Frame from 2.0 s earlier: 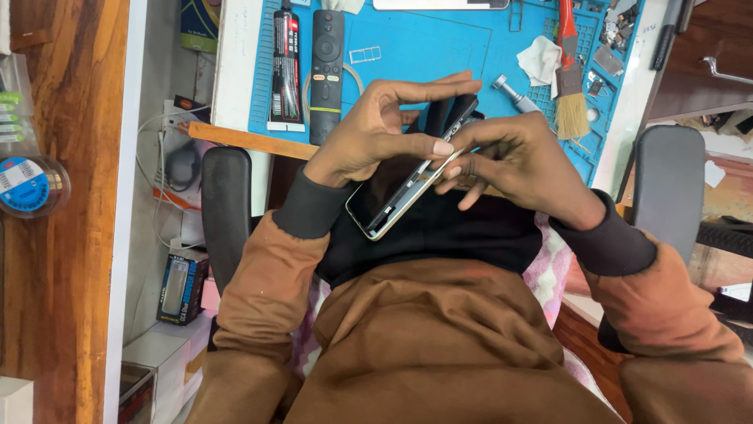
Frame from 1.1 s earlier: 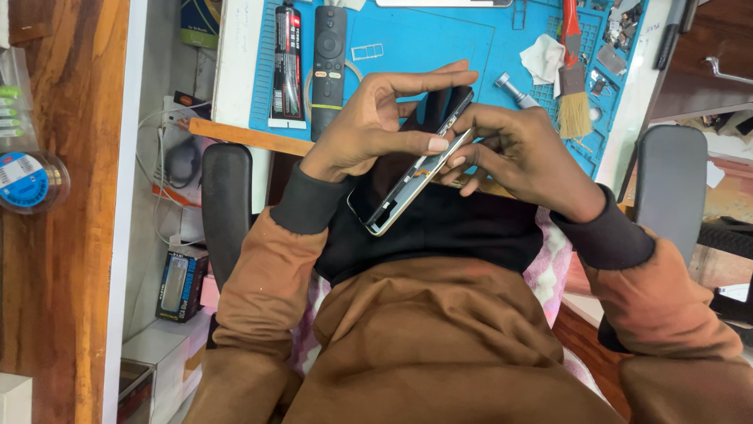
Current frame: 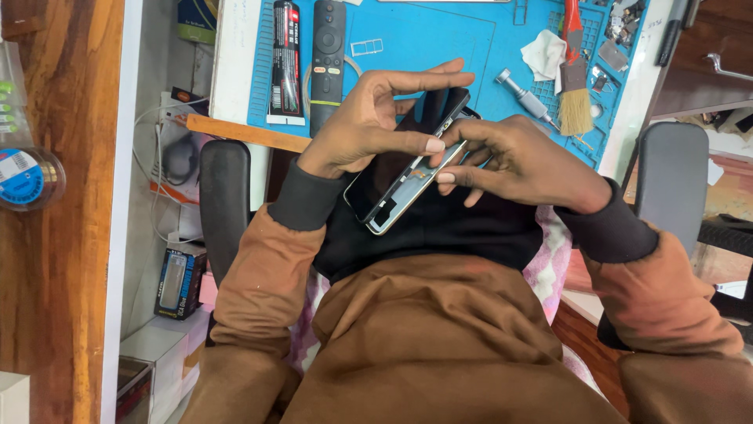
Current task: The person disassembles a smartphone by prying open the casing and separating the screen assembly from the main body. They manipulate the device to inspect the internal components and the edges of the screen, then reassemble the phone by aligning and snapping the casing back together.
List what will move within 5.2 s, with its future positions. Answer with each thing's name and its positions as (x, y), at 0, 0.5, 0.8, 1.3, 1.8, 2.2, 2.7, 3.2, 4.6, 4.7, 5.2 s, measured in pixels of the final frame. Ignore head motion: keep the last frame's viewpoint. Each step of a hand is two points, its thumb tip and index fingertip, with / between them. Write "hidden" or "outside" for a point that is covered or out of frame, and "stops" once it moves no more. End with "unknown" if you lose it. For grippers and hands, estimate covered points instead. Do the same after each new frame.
black smartphone body with screen: (406, 157) (406, 158) (402, 154) (399, 153) (398, 153) (400, 155) (403, 161) (403, 163) (426, 142) (433, 141) (436, 132)
gold phone back cover: (416, 178) (416, 178) (414, 178) (411, 176) (410, 175) (409, 177) (408, 180) (410, 181) (454, 163) (459, 162) (463, 155)
left hand: (438, 154)/(464, 89) (439, 158)/(465, 90) (437, 147)/(460, 86) (433, 137)/(456, 81) (434, 147)/(455, 87) (426, 145)/(456, 87) (426, 146)/(463, 91) (433, 154)/(464, 99) (482, 139)/(490, 38) (489, 139)/(500, 32) (489, 131)/(514, 17)
right hand: (446, 176)/(436, 163) (448, 161)/(439, 163) (455, 161)/(430, 159) (447, 163)/(428, 162) (446, 155)/(427, 147) (445, 155)/(429, 158) (442, 156)/(429, 171) (446, 162)/(428, 171) (494, 131)/(481, 136) (491, 136)/(489, 138) (460, 157)/(458, 129)

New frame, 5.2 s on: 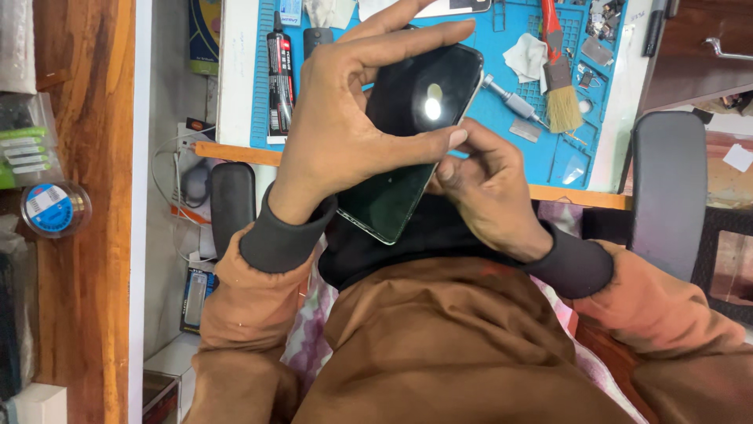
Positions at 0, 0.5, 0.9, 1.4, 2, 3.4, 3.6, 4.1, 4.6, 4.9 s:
black smartphone body with screen: (409, 141) (404, 133) (402, 134) (412, 135) (393, 135) (380, 119) (383, 119) (396, 121) (396, 126) (399, 132)
gold phone back cover: (438, 161) (427, 152) (428, 150) (442, 145) (428, 141) (415, 124) (418, 124) (433, 128) (431, 137) (436, 143)
left hand: (453, 138)/(459, 31) (441, 134)/(447, 38) (435, 140)/(450, 50) (452, 106)/(450, 39) (441, 78)/(431, 68) (424, 87)/(402, 14) (431, 87)/(413, 21) (444, 94)/(431, 30) (447, 92)/(439, 31) (449, 106)/(441, 40)
right hand: (440, 163)/(438, 136) (430, 174)/(419, 131) (430, 171)/(417, 141) (436, 163)/(438, 111) (424, 168)/(411, 149) (416, 205)/(402, 133) (426, 202)/(399, 145) (440, 194)/(408, 148) (432, 190)/(404, 149) (429, 189)/(410, 161)

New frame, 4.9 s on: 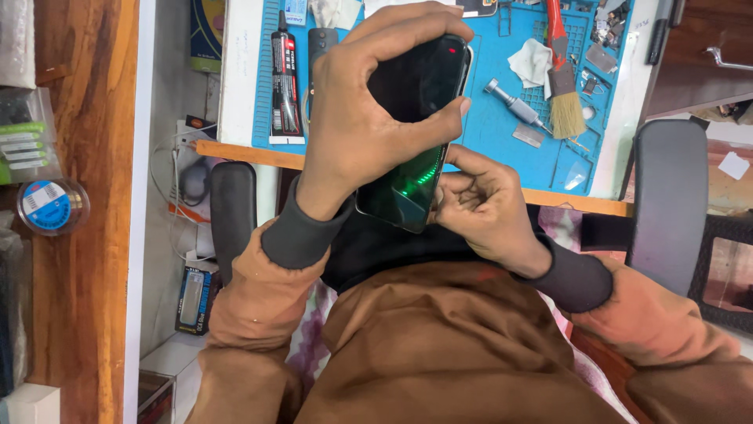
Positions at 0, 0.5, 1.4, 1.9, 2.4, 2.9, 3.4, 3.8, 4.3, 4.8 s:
black smartphone body with screen: (408, 132) (409, 127) (411, 131) (379, 187) (399, 162) (390, 160) (388, 154) (392, 139) stops
gold phone back cover: (446, 144) (442, 139) (442, 128) (397, 155) (537, 162) (544, 289) (582, 185) (484, 159) (505, 132) (494, 164)
left hand: (462, 107)/(457, 40) (461, 110)/(455, 30) (447, 148)/(396, 44) (316, 220)/(298, 73) (337, 214)/(336, 74) (356, 195)/(341, 65) (350, 173)/(326, 49) (346, 132)/(335, 37) (358, 137)/(336, 37) (353, 141)/(337, 44)
right hand: (436, 190)/(417, 162) (434, 188)/(413, 152) (443, 194)/(433, 168) (417, 239)/(421, 141) (541, 273)/(521, 137) (515, 288)/(474, 149) (580, 278)/(521, 106) (578, 259)/(471, 136) (599, 235)/(507, 113) (606, 262)/(472, 147)

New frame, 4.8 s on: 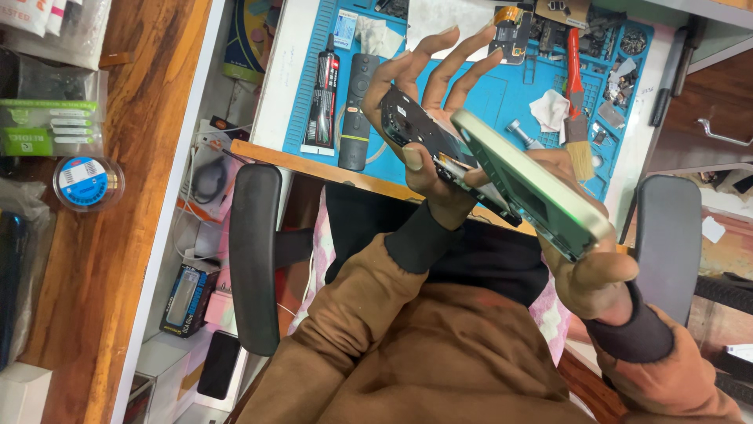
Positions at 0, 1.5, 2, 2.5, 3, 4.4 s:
black smartphone body with screen: (447, 153) (448, 158) (449, 155) (457, 145) (469, 131) (459, 152)
gold phone back cover: (532, 186) (460, 149) (455, 144) (465, 140) (484, 116) (466, 142)
left hand: (416, 151)/(407, 67) (412, 144)/(408, 59) (419, 141)/(423, 64) (437, 107)/(447, 68) (449, 83)/(446, 68) (428, 95)/(449, 57)
right hand: (635, 274)/(506, 171) (502, 203)/(471, 132) (487, 197)/(466, 131) (488, 194)/(461, 153) (503, 164)/(510, 124) (486, 194)/(473, 145)

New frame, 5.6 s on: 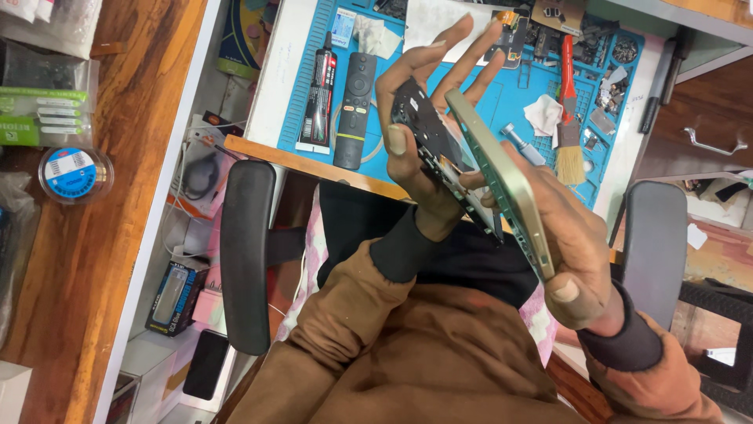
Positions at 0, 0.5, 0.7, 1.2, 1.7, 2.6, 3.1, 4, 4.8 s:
black smartphone body with screen: (445, 158) (445, 158) (447, 160) (453, 163) (434, 164) (443, 160) (450, 155) (472, 150) (468, 148)
gold phone back cover: (504, 183) (530, 181) (516, 175) (514, 177) (483, 152) (469, 147) (465, 145) (481, 150) (473, 147)
left hand: (399, 132)/(438, 62) (398, 114)/(427, 63) (407, 110)/(423, 84) (444, 114)/(424, 85) (374, 122)/(435, 70) (393, 121)/(439, 65) (412, 110)/(451, 66) (453, 80)/(492, 68) (439, 81)/(474, 82)
right hand: (561, 280)/(510, 161) (588, 276)/(506, 175) (579, 257)/(501, 170) (573, 264)/(498, 180) (479, 215)/(523, 126) (474, 215)/(501, 133) (473, 218)/(480, 143) (469, 222)/(486, 154) (488, 198)/(485, 164)

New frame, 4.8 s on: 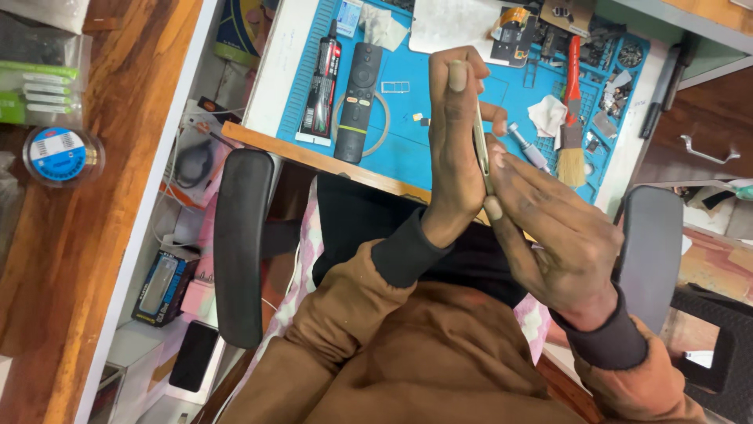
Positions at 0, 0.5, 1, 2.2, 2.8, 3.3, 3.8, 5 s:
black smartphone body with screen: (478, 147) (475, 142) (501, 141) (478, 161) (464, 160) (471, 149) (469, 146) (442, 139)
gold phone back cover: (484, 147) (483, 142) (509, 141) (529, 131) (478, 145) (485, 134) (481, 134) (494, 156)
left hand: (453, 77)/(487, 80) (452, 93)/(479, 78) (484, 88)/(490, 84) (405, 168)/(472, 60) (384, 122)/(475, 56) (406, 80)/(483, 50) (409, 85)/(482, 52) (370, 117)/(485, 64)
right hand: (496, 199)/(495, 165) (489, 207)/(495, 164) (502, 193)/(515, 162) (523, 222)/(587, 125) (484, 221)/(495, 145) (510, 205)/(506, 136) (503, 210)/(498, 138) (489, 239)/(504, 159)

